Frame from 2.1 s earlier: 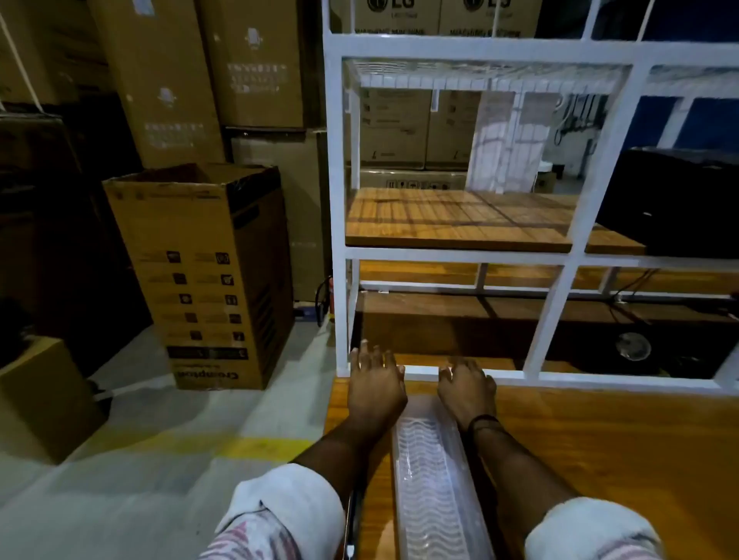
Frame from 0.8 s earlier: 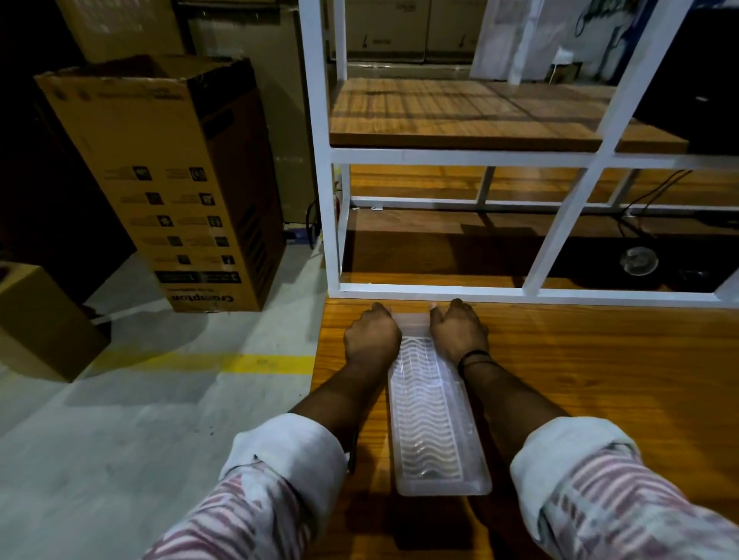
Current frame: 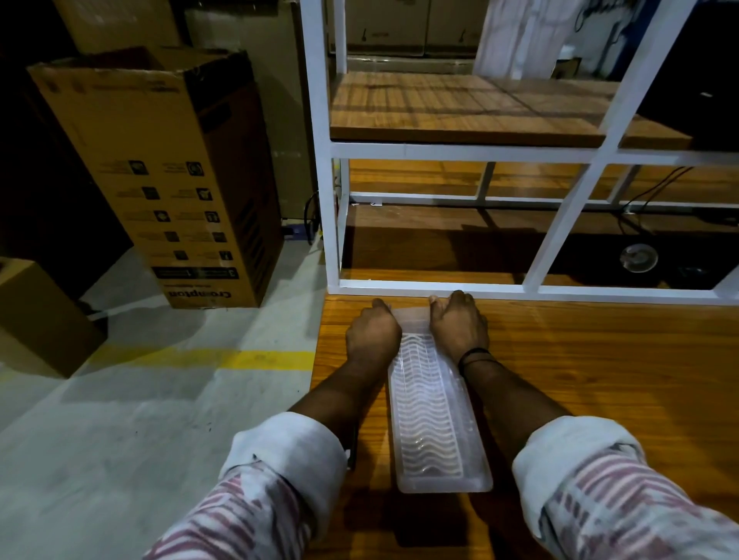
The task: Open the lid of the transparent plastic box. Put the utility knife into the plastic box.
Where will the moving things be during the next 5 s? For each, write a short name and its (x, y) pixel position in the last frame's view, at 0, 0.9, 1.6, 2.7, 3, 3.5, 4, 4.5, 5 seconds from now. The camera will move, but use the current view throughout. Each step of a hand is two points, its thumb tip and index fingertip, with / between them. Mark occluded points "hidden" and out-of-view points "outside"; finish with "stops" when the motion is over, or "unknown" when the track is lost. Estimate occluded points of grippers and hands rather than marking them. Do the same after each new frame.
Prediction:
transparent plastic box lid: (431, 390) (430, 395) (424, 384) (451, 376) (487, 387) (503, 396) (501, 400) (497, 401) (503, 404)
left hand: (387, 311)/(379, 308) (380, 330)/(388, 342) (382, 369)/(399, 354) (399, 367)/(397, 353) (395, 376)/(394, 359) (392, 384)/(397, 371) (393, 380)/(395, 368) (363, 375)/(359, 372) (367, 404)/(341, 407)
right hand: (434, 295)/(452, 300) (411, 359)/(428, 338) (375, 461)/(411, 370) (437, 392)/(440, 343) (498, 388)/(498, 361) (522, 411)/(523, 388) (508, 416)/(526, 401) (497, 391)/(502, 371) (431, 385)/(431, 363)

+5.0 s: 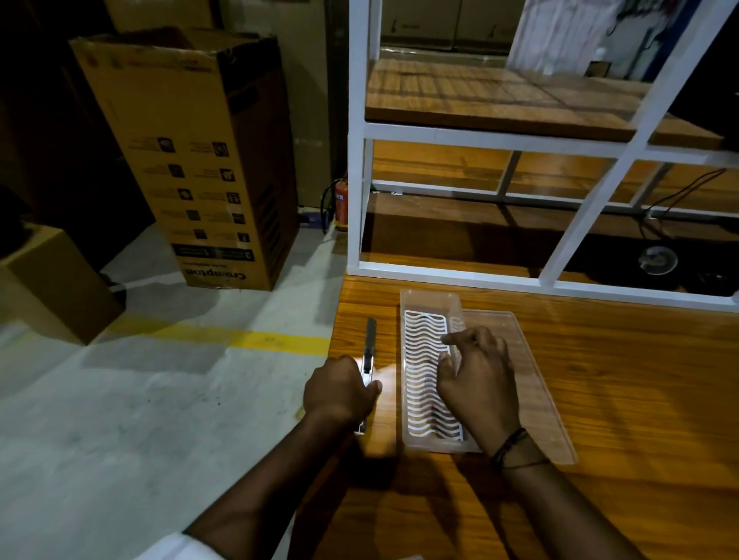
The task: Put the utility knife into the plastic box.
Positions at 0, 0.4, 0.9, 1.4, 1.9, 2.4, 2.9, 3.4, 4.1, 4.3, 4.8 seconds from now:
silver and black utility knife: (366, 379) (367, 377) (367, 365) (420, 350) (442, 335) (444, 333) (443, 331) (436, 326) (438, 328) (440, 335) (432, 360)
left hand: (381, 377)/(356, 378) (377, 377)/(357, 382) (378, 353)/(364, 368) (430, 342)/(417, 347) (444, 412)/(434, 313) (441, 404)/(436, 314) (443, 399)/(433, 317) (443, 394)/(426, 312) (443, 393)/(426, 316) (444, 395)/(428, 327) (413, 380)/(403, 335)
right hand: (446, 360)/(447, 341) (447, 369)/(448, 351) (439, 368)/(435, 354) (428, 317)/(416, 326) (446, 302)/(437, 305) (444, 314)/(442, 296) (442, 334)/(444, 295) (432, 352)/(437, 303) (436, 349)/(439, 310) (440, 349)/(445, 317) (432, 374)/(421, 342)

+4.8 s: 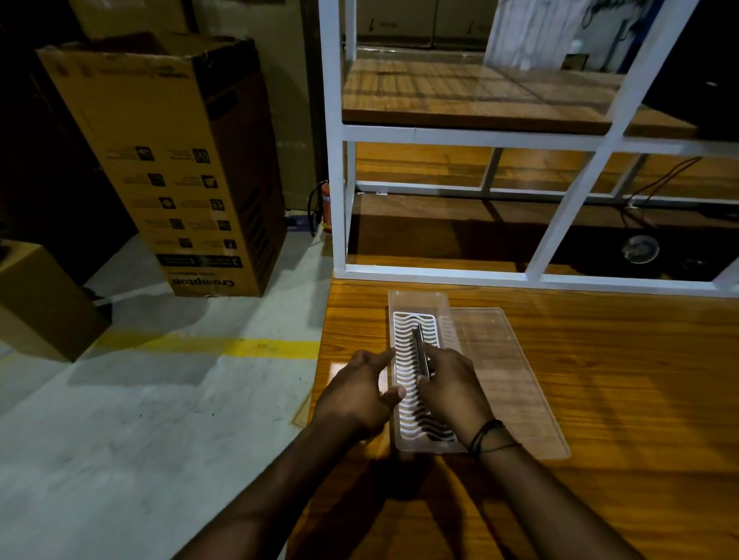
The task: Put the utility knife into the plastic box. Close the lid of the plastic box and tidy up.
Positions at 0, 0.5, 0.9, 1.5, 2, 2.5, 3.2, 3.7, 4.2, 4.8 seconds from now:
transparent plastic box lid: (501, 376) (501, 376) (501, 376) (496, 377) (496, 376) (472, 354) (436, 365) (429, 366) stops
left hand: (403, 383)/(392, 338) (404, 382)/(392, 337) (403, 380)/(391, 338) (405, 383)/(397, 344) (409, 383)/(399, 346) (406, 382)/(396, 344) (398, 380)/(399, 345) (404, 378)/(403, 352) (411, 421)/(400, 352) (397, 413)/(401, 324)
right hand: (422, 376)/(410, 344) (400, 385)/(408, 361) (399, 389)/(411, 350) (469, 350)/(482, 331) (467, 377)/(518, 350) (455, 329)/(451, 328) (406, 342)/(440, 321) (404, 356)/(439, 326) (404, 356)/(441, 327) (412, 348)/(434, 332)

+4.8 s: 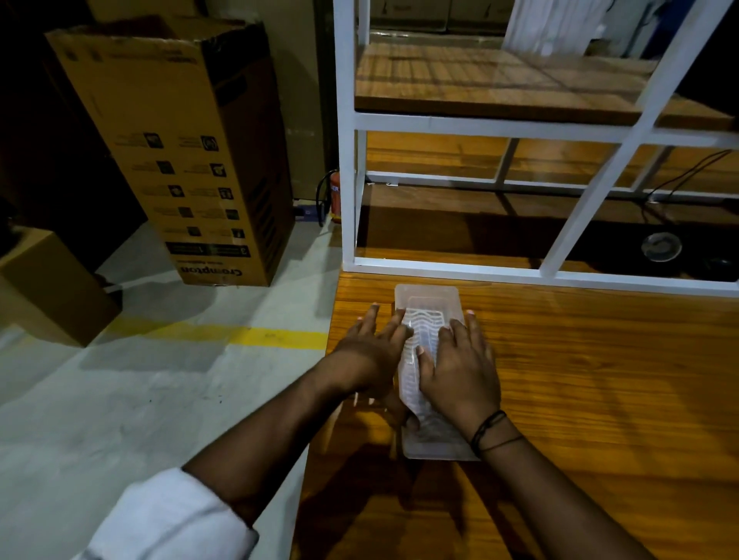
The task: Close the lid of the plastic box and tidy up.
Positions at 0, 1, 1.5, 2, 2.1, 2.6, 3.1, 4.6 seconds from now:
left hand: (405, 411)/(411, 320) (403, 377)/(409, 291) (401, 370)/(408, 289) (395, 363)/(408, 290) (394, 362)/(409, 290) (390, 358)/(411, 290) (402, 372)/(412, 297) (382, 379)/(413, 321)
right hand: (422, 345)/(445, 330) (429, 321)/(440, 299) (425, 330)/(437, 303) (426, 377)/(432, 346) (427, 380)/(432, 351) (391, 425)/(420, 354) (403, 413)/(413, 349) (418, 364)/(422, 330)

